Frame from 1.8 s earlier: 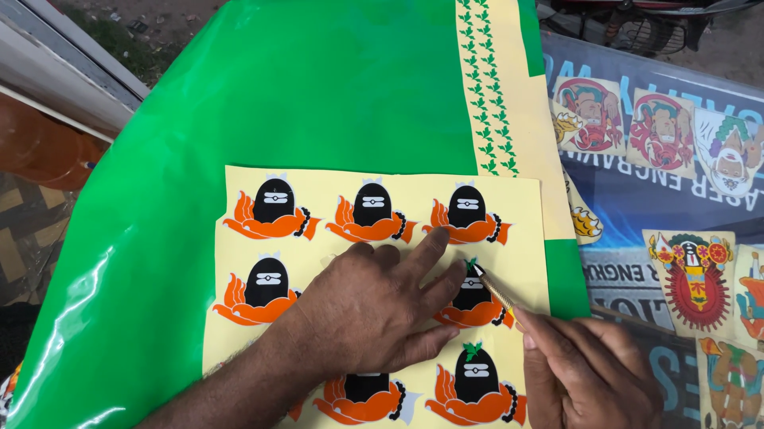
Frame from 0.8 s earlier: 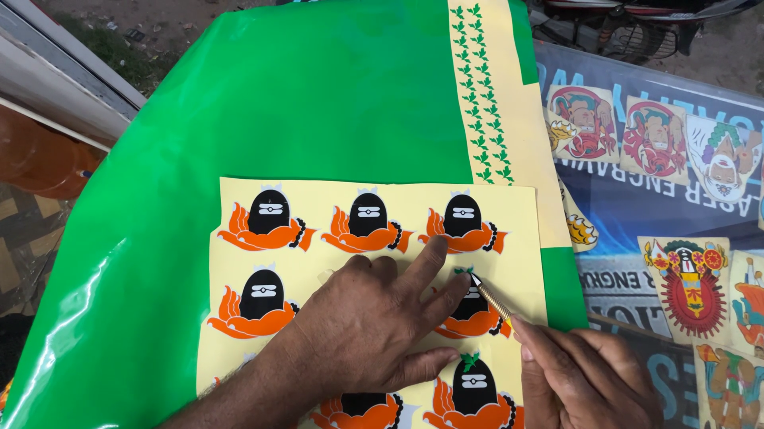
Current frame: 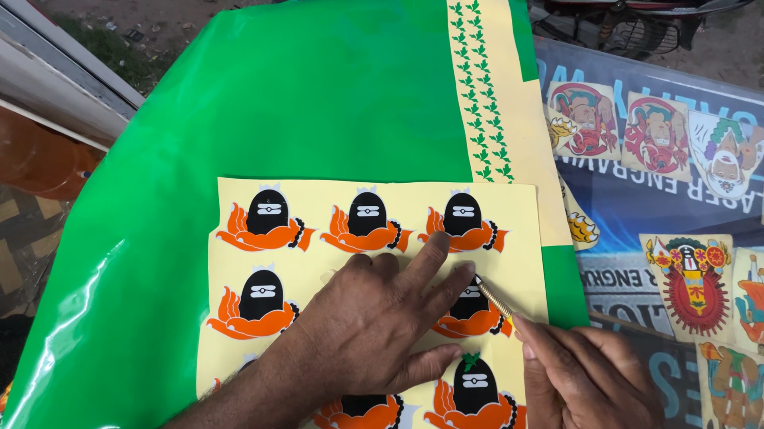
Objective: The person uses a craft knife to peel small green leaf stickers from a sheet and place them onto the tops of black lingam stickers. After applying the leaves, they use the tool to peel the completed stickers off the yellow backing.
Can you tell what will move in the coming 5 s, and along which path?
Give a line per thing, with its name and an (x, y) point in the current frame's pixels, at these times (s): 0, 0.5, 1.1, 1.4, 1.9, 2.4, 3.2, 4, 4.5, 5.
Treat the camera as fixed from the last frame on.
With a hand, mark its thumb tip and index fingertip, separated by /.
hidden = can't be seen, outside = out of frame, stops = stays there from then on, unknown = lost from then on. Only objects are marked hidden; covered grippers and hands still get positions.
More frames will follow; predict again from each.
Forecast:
yellow craft knife: (513, 319) (512, 318) (511, 315) (514, 315) (513, 317) (510, 316) (510, 317) (507, 320) (577, 318) (514, 320)
left hand: (463, 355)/(456, 264) (439, 335)/(442, 251) (437, 340)/(442, 263) (437, 344)/(438, 263) (438, 343)/(443, 269) (443, 342)/(449, 273) (441, 341)/(445, 273) (441, 341)/(445, 280) (449, 345)/(448, 278) (444, 334)/(439, 274)
right hand: (529, 337)/(527, 313) (530, 339)/(527, 314) (533, 338)/(526, 310) (535, 340)/(529, 310) (534, 339)/(528, 312) (530, 343)/(527, 313) (530, 344)/(526, 314) (524, 353)/(522, 319) (585, 348)/(588, 316) (522, 347)/(528, 319)

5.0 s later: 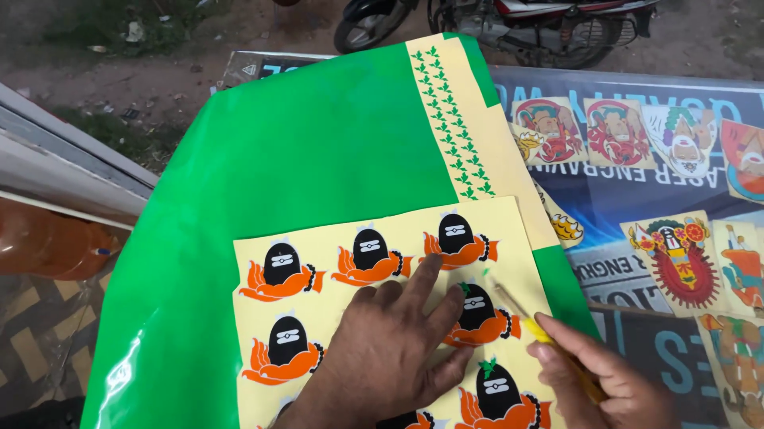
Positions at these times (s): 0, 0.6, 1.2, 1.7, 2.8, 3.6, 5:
yellow craft knife: (534, 328) (516, 337) (516, 338) (516, 338) (517, 337) (516, 336) (654, 302)
green leaf sticker: (464, 288) (464, 288) (464, 299) (463, 299) (465, 307) stops
left hand: (465, 355)/(450, 297) (464, 355)/(450, 297) (463, 361)/(449, 300) (464, 360)/(447, 300) (464, 361)/(452, 293) (463, 362)/(454, 292) outside
right hand: (547, 354)/(547, 325) (528, 364)/(524, 330) (523, 360)/(519, 323) (525, 362)/(520, 325) (526, 361)/(520, 323) (525, 359)/(520, 323) (668, 329)/(653, 289)

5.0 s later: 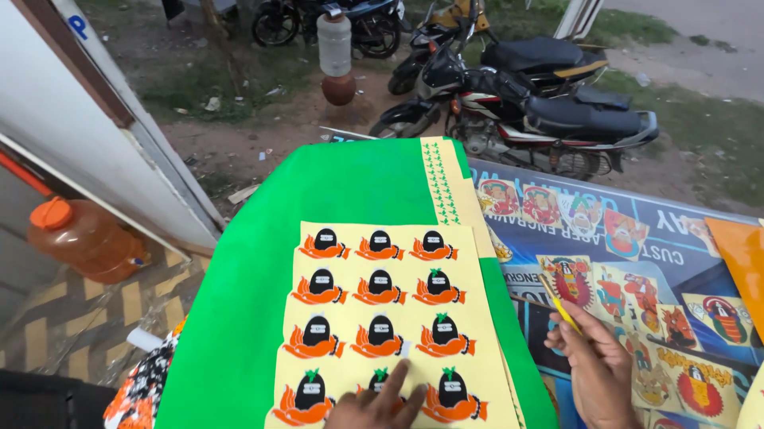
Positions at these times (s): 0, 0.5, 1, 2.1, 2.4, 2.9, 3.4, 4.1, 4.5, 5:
yellow craft knife: (563, 311) (550, 297) (567, 313) (540, 416) (527, 403) (520, 388) (519, 386) (517, 384) (516, 378) (518, 377)
left hand: (407, 410)/(418, 387) outside/(415, 372) outside/(416, 365) outside/(481, 421) (485, 335)/(489, 333) (483, 334)/(485, 327) (483, 335)/(489, 328) (486, 332)/(499, 321) (485, 335)/(504, 321) (487, 333)/(511, 299)
right hand: (569, 328)/(565, 305) (564, 312)/(556, 297) (567, 320)/(560, 304) (531, 419)/(534, 384) (515, 407)/(520, 380) (504, 399)/(517, 371) (497, 398)/(517, 368) (491, 397)/(516, 363) (492, 394)/(514, 358) (493, 404)/(512, 364)

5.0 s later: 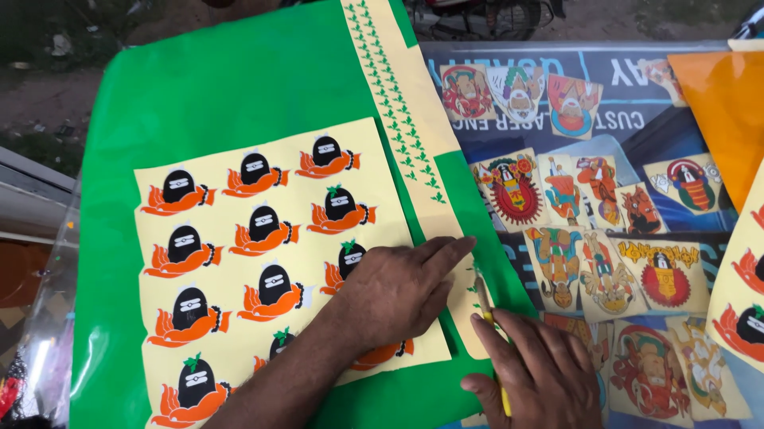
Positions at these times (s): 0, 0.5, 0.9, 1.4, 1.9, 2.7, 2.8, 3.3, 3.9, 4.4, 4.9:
yellow craft knife: (492, 331) (483, 325) (467, 311) (439, 331) (417, 298) (423, 308) (425, 305) (404, 322) (403, 330) stops
yellow sheet of lingam stickers: (270, 261) (270, 261) (284, 264) (298, 251) (317, 283) (302, 303) stops
green leaf sticker: (474, 267) (455, 268) (440, 252) (407, 274) (373, 277) (378, 311) (381, 303) (368, 302) (371, 310) stops
left hand: (445, 290)/(465, 240) (335, 362)/(317, 284) (319, 365)/(280, 254) (357, 315)/(298, 238) (343, 370)/(307, 268) (304, 404)/(297, 291) (312, 393)/(290, 299) (350, 364)/(292, 307) (352, 382)/(304, 359) (353, 386)/(306, 357) (358, 381)/(314, 346)
right hand: (470, 372)/(482, 317) (488, 373)/(483, 336) (472, 352)/(469, 325) (449, 377)/(435, 345) (439, 308)/(420, 284) (428, 317)/(422, 302) (427, 315)/(422, 301) (410, 326)/(406, 310) (410, 338)/(405, 316) (413, 344)/(410, 324) (413, 340)/(406, 318)

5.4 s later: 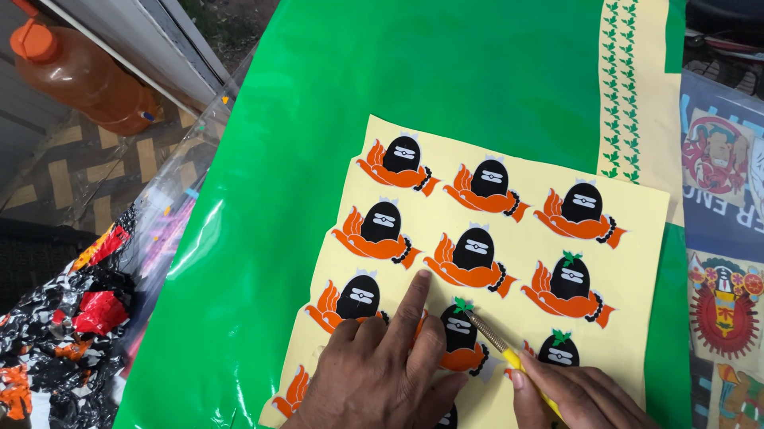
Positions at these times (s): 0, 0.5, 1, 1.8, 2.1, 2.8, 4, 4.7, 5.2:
yellow craft knife: (513, 360) (513, 362) (511, 362) (513, 364) (515, 365) (515, 366) (519, 360) (515, 364) (535, 359)
left hand: (452, 384)/(422, 322) (454, 384)/(424, 326) (454, 384)/(426, 325) (456, 382)/(424, 326) (458, 383)/(425, 327) (459, 382)/(427, 327) (457, 383)/(440, 317) (456, 382)/(433, 325) (455, 384)/(431, 314)
right hand: (517, 371)/(528, 355) (518, 373)/(530, 356) (517, 376)/(531, 358) (520, 380)/(533, 362) (520, 380)/(534, 362) (522, 381)/(534, 361) (525, 372)/(532, 351) (525, 376)/(531, 355) (544, 370)/(546, 350)

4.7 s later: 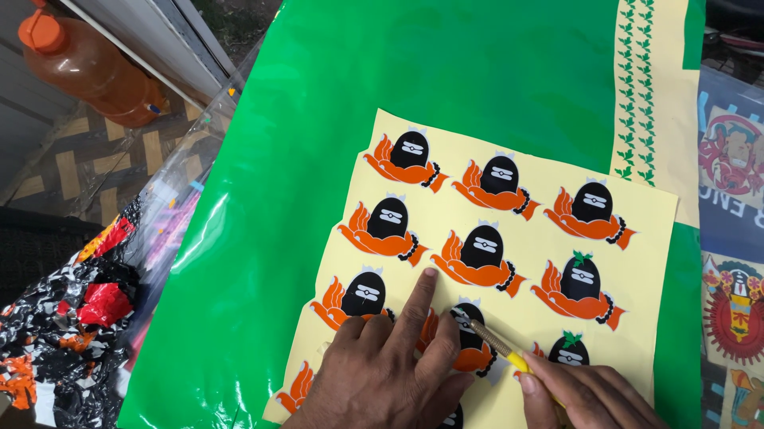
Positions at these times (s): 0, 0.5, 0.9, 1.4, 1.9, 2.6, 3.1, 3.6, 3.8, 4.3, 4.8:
yellow craft knife: (519, 362) (540, 358) (527, 363) (525, 361) (524, 367) (530, 359) (546, 354) (547, 339) stops
left hand: (460, 380)/(437, 323) (459, 383)/(436, 312) (460, 384)/(447, 309) (460, 385)/(456, 312) (459, 384)/(443, 299) (458, 389)/(433, 297) (460, 387)/(443, 310) (463, 384)/(446, 320) (463, 381)/(449, 322) (461, 379)/(452, 328) (462, 378)/(453, 327)
right hand: (530, 375)/(536, 354) (549, 369)/(552, 349) (535, 375)/(541, 354) (531, 374)/(538, 349) (534, 378)/(539, 358) (534, 370)/(541, 347) (550, 366)/(553, 340) (552, 349)/(555, 327) stops

